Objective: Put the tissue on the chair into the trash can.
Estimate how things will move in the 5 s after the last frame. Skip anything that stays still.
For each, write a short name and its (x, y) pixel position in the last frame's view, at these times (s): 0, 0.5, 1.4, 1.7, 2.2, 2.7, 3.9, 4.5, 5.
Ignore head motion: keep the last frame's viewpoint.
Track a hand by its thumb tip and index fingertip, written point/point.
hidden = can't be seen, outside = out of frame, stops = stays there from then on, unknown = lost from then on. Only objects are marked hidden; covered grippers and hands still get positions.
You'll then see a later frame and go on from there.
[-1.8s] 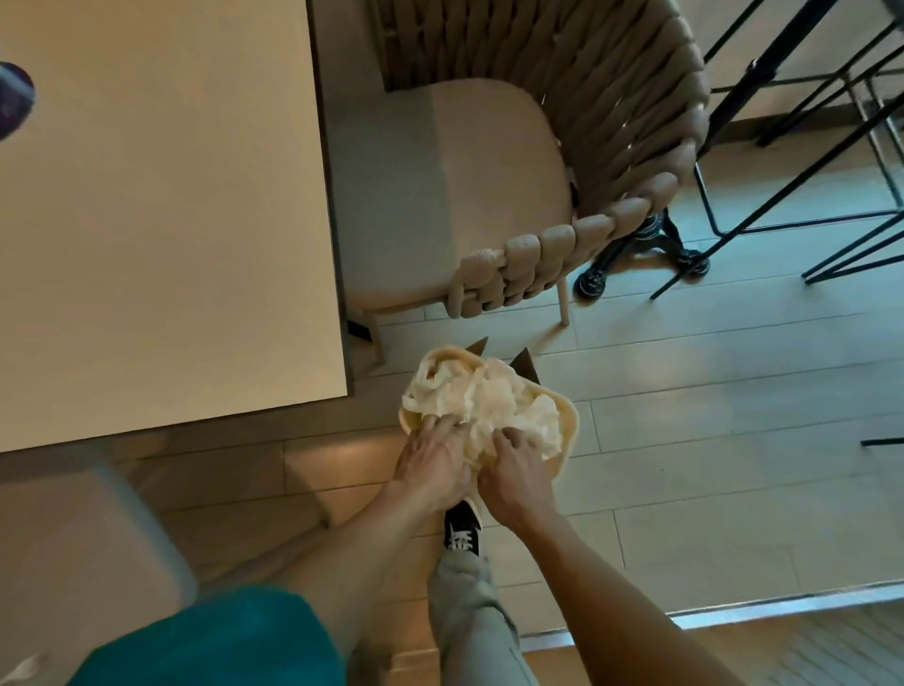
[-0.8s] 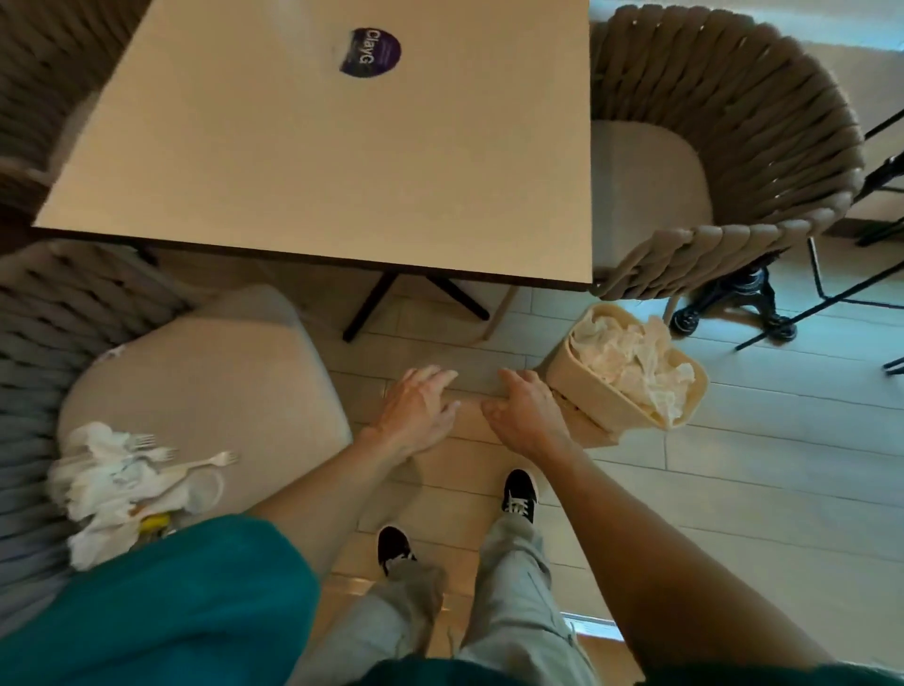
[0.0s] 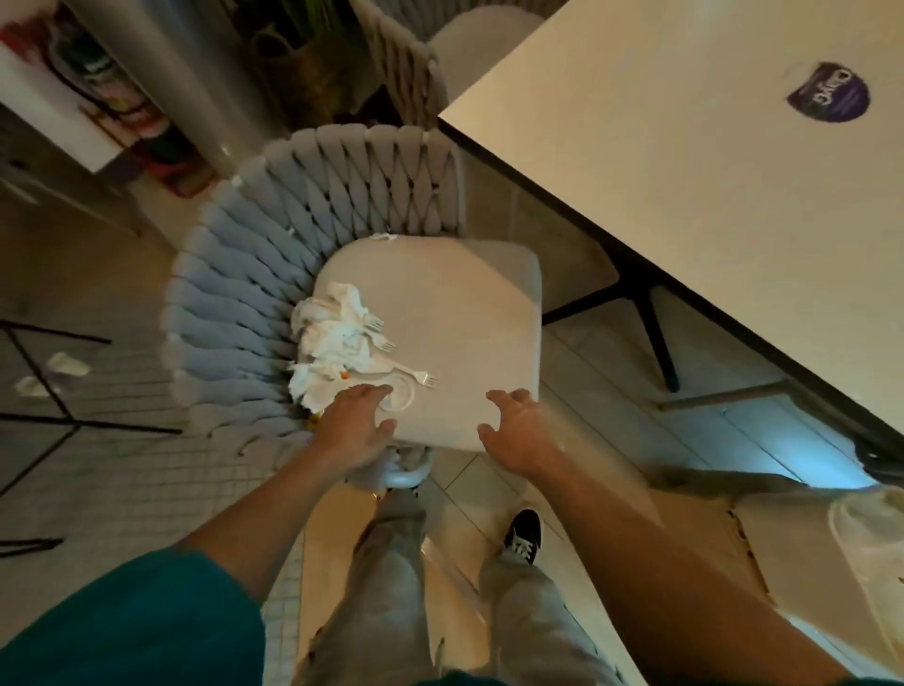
small white tissue: hidden (321, 354) (342, 342) (388, 340) (530, 386) (760, 473) hidden hidden hidden
crumpled white tissue: hidden (362, 376) (363, 366) (416, 373) (610, 429) (805, 520) hidden hidden hidden
left hand: (393, 420)/(386, 386) (320, 359)/(326, 340) (332, 342)/(335, 339) (362, 353)/(369, 339) (501, 395)/(512, 380) (724, 467)/(750, 449) outside (866, 550)/(876, 503) (616, 444)/(617, 397)
right hand: (482, 423)/(491, 391) (372, 389)/(382, 371) (390, 370)/(382, 369) (448, 381)/(437, 376) (659, 457)/(642, 442) (854, 570)/(839, 548) outside outside (680, 473)/(693, 444)

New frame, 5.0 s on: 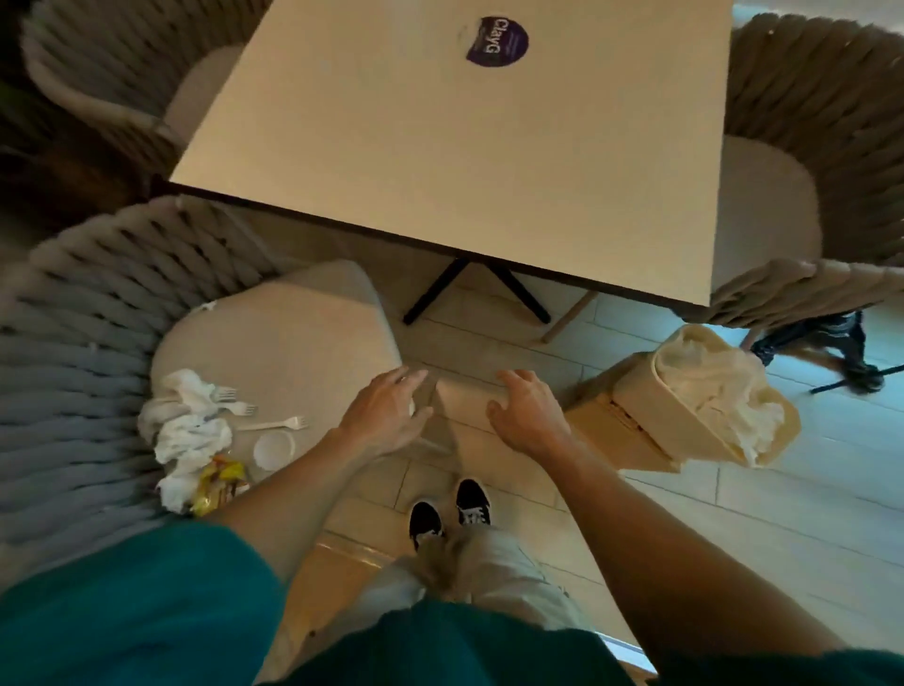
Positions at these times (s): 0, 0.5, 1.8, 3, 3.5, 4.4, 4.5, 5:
small white tissue: hidden hidden (178, 421) (385, 364) (618, 361) hidden hidden hidden
twisted white tissue: (188, 389) (188, 389) (183, 381) (476, 350) (687, 396) hidden hidden hidden
left hand: (430, 405)/(423, 364) (246, 460)/(231, 432) (164, 429)/(173, 418) (377, 387)/(382, 369) (598, 366)/(606, 371) (728, 413)/(718, 372) (728, 411)/(715, 374) (739, 408)/(734, 369)
right hand: (491, 402)/(499, 371) (336, 410)/(335, 383) (191, 408)/(196, 390) (483, 387)/(478, 368) (707, 418)/(704, 395) (734, 400)/(726, 394) (740, 397)/(722, 392) (769, 397)/(765, 386)

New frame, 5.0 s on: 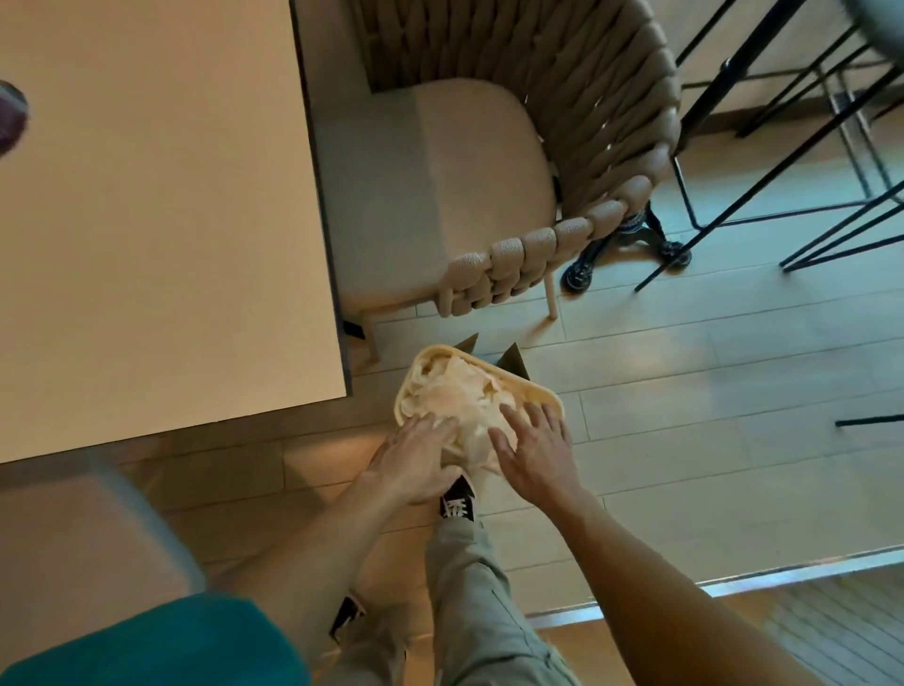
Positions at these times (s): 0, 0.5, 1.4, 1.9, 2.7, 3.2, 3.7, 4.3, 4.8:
white tissue scrap: hidden hidden hidden hidden outside outside outside outside (156, 584)
white tissue scrap: hidden hidden hidden hidden hidden outside outside outside (239, 558)
left hand: (461, 463)/(457, 407) (316, 585)/(305, 507) outside outside outside outside outside outside (130, 637)/(170, 560)
right hand: (494, 428)/(502, 402) (355, 548)/(368, 497) outside outside outside outside outside outside (265, 561)/(245, 561)

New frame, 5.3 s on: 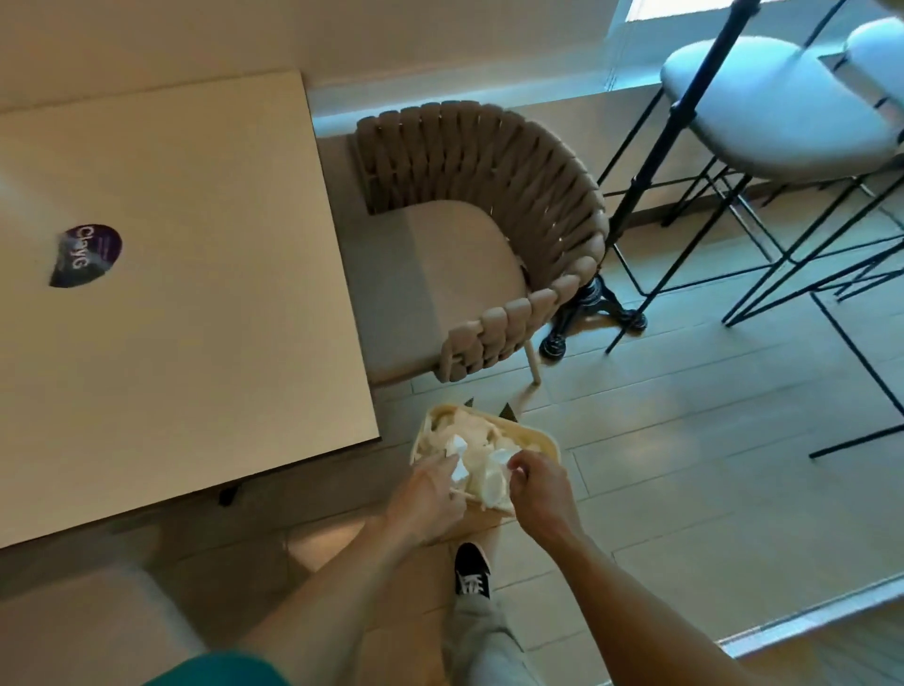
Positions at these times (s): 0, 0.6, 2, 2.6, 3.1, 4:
white tissue scrap: (496, 477) (518, 476) hidden hidden hidden hidden
left hand: (460, 490)/(459, 443) (512, 499)/(516, 451) outside outside outside outside
right hand: (518, 468)/(506, 464) (520, 473)/(514, 454) outside outside outside outside

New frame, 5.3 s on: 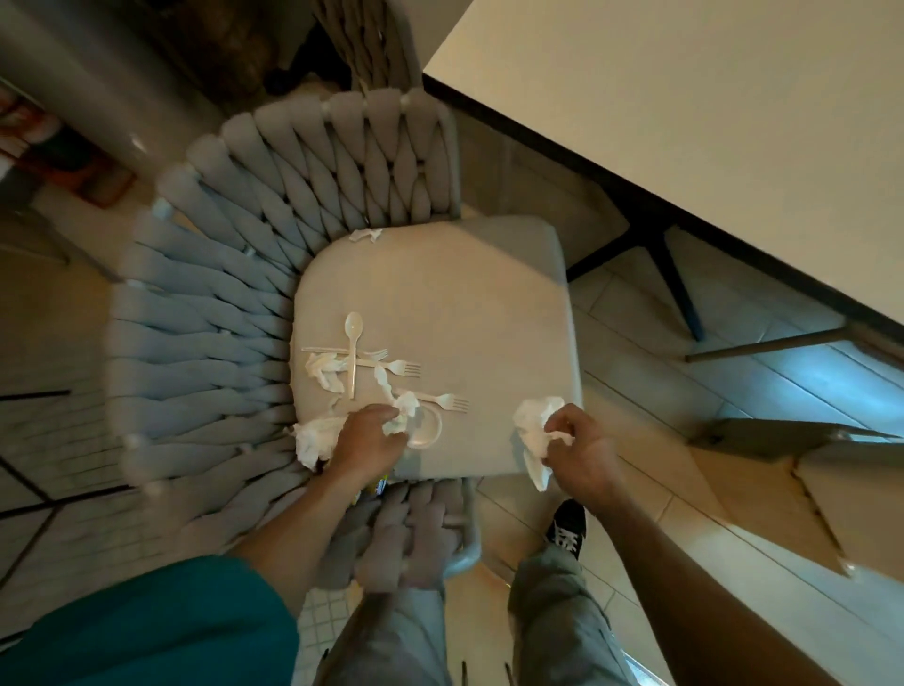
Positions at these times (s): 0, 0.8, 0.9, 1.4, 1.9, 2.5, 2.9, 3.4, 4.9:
large white tissue: (537, 431) outside outside outside hidden hidden hidden hidden hidden
twisted white tissue: (400, 405) (840, 477) outside outside hidden hidden hidden hidden hidden
left hand: (412, 435)/(398, 415) (812, 501)/(825, 510) (887, 524)/(900, 527) outside outside outside outside/(901, 483) (629, 484)/(593, 421) (309, 434)/(313, 433)
right hand: (557, 446)/(546, 440) outside outside outside outside outside outside (690, 484)/(687, 432) (321, 398)/(316, 379)

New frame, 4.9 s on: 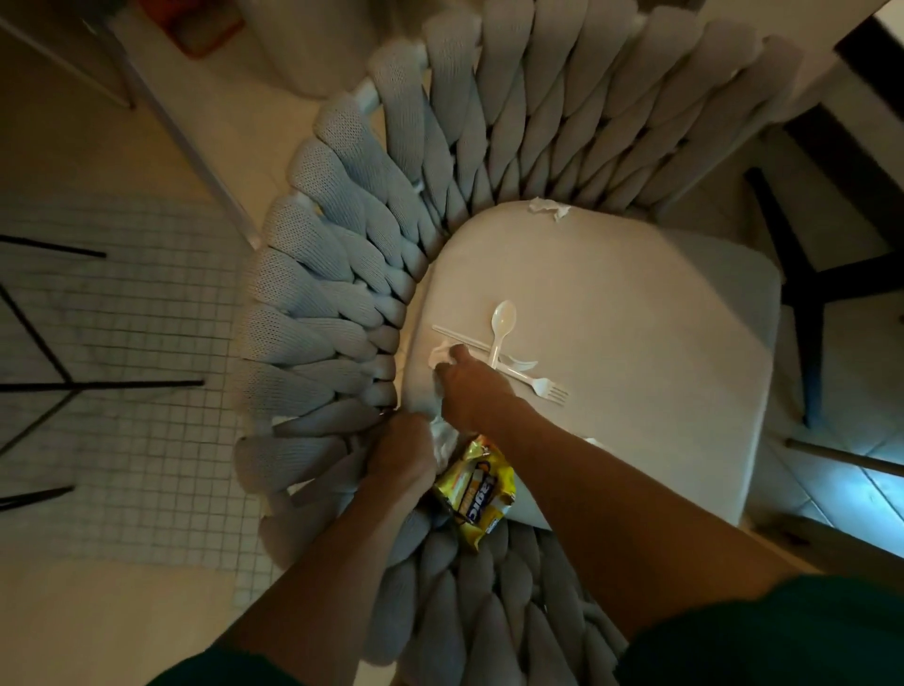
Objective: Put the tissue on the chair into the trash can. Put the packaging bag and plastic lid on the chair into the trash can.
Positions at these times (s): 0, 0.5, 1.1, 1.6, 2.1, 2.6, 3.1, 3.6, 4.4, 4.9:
crumpled white tissue: (442, 441) (474, 462) (833, 675) outside outside hidden hidden hidden hidden hidden
small white tissue wad: (442, 356) (556, 405) (902, 621) outside outside hidden hidden hidden hidden hidden
left hand: (422, 437)/(421, 433) (455, 475)/(472, 463) outside outside outside outside outside outside outside (626, 602)/(602, 533)
right hand: (450, 399)/(441, 369) (555, 414)/(539, 410) outside outside outside outside outside outside outside (788, 622)/(754, 545)

